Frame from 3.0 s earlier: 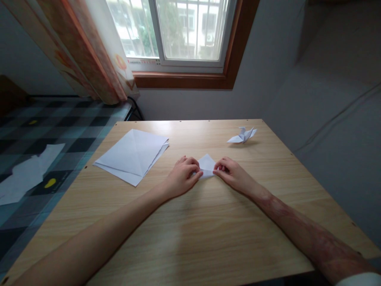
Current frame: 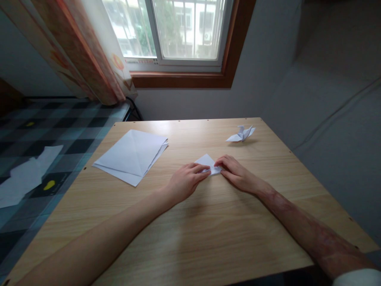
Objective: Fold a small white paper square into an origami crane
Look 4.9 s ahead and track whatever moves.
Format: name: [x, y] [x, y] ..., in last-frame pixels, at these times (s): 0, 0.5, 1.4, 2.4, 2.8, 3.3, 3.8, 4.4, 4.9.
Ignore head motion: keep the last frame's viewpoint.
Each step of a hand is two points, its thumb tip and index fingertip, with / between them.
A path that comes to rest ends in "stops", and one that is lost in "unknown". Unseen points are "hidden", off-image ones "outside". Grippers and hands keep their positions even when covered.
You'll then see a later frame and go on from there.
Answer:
left hand: [202, 178]/[212, 175] [202, 178]/[211, 174] [202, 178]/[211, 175] [194, 175]/[200, 173] [213, 201]/[220, 176] [211, 203]/[217, 174] [195, 195]/[200, 172] [196, 192]/[203, 180] [192, 179]/[196, 171]
right hand: [222, 171]/[216, 169] [227, 171]/[217, 168] [224, 169]/[217, 167] [221, 170]/[214, 168] [220, 170]/[215, 168] [220, 169]/[215, 167] [221, 171]/[215, 167] [221, 171]/[215, 169] [219, 176]/[209, 173]

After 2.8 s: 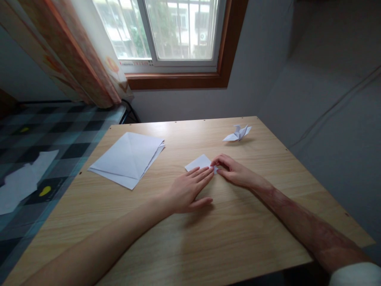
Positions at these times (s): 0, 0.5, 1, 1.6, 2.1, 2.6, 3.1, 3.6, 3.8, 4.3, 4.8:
small folded white paper: [201, 164] [201, 164] [202, 167] [203, 166] [201, 170] [201, 173] [200, 169] stops
left hand: [211, 202]/[217, 176] [208, 204]/[215, 175] [193, 196]/[197, 173] [194, 193]/[201, 181] [190, 180]/[194, 172] [196, 171]/[202, 162] [191, 170]/[196, 171] [195, 176]/[194, 178] [196, 174]/[195, 178] [196, 173]/[196, 173] [196, 173]/[200, 175]
right hand: [217, 170]/[212, 168] [217, 170]/[212, 168] [219, 171]/[212, 168] [219, 171]/[212, 169] [216, 176]/[206, 174] [210, 187]/[201, 173] [208, 179]/[202, 179] [208, 172]/[205, 172] [207, 171]/[207, 172] stops

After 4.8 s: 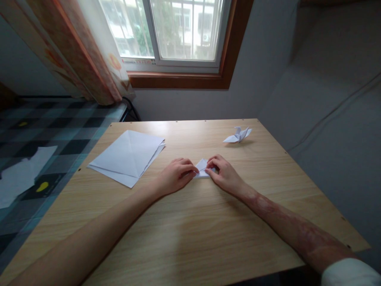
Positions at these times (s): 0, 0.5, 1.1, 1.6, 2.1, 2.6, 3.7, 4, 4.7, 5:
left hand: [196, 173]/[199, 175] [195, 173]/[198, 175] [196, 174]/[201, 175] [191, 172]/[200, 174] [192, 173]/[199, 175] [190, 174]/[198, 176] [193, 173]/[197, 173] [195, 174]/[196, 175] [188, 178]/[195, 175] [188, 171]/[193, 172]

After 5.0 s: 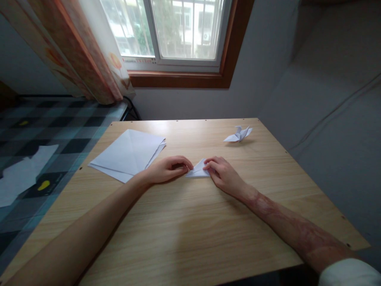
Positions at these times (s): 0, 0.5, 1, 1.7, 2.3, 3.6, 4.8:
small folded white paper: [199, 169] [202, 170] [202, 170] [203, 168] [204, 168] [202, 171] [200, 182]
left hand: [189, 170]/[193, 171] [191, 169]/[193, 171] [197, 190]/[205, 178] [201, 197]/[210, 182] [206, 207]/[215, 182] [178, 180]/[182, 172] [196, 180]/[199, 171]
right hand: [210, 170]/[204, 172] [208, 173]/[207, 173] [208, 172]/[207, 172] [210, 171]/[209, 173] [210, 171]/[209, 173] [210, 171]/[208, 173] [206, 177]/[203, 172]

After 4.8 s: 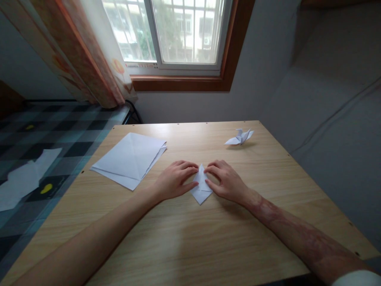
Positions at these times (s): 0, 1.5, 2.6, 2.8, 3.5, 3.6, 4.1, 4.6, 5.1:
left hand: [197, 183]/[200, 174] [201, 184]/[203, 171] [201, 186]/[201, 177] [201, 186]/[201, 176] [201, 186]/[199, 180] [201, 187]/[199, 180] [200, 184]/[201, 178] [190, 173]/[198, 172] [195, 183]/[197, 183]
right hand: [207, 180]/[204, 175] [207, 181]/[200, 169] [206, 181]/[198, 170] [206, 180]/[200, 168] [205, 180]/[200, 168] [205, 179]/[200, 167] [206, 177]/[202, 166] [208, 176]/[208, 170] [208, 177]/[206, 172]

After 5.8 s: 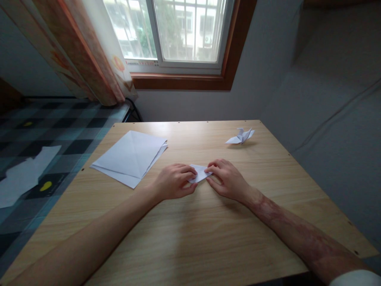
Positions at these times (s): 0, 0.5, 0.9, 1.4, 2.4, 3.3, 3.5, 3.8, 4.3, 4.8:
left hand: [195, 183]/[195, 182] [194, 178]/[198, 177] [194, 176]/[198, 176] [192, 173]/[194, 173] [197, 182]/[199, 171] [197, 181]/[200, 171] [195, 177]/[198, 176] [197, 182]/[199, 183] [196, 179]/[196, 180] [196, 174]/[195, 177]
right hand: [208, 179]/[205, 175] [209, 174]/[206, 173] [211, 172]/[206, 172] [211, 172]/[209, 173] [215, 174]/[209, 174] [209, 177]/[205, 178] [210, 177]/[206, 177] [206, 179]/[205, 183] [207, 178]/[207, 182] [208, 175]/[207, 173]

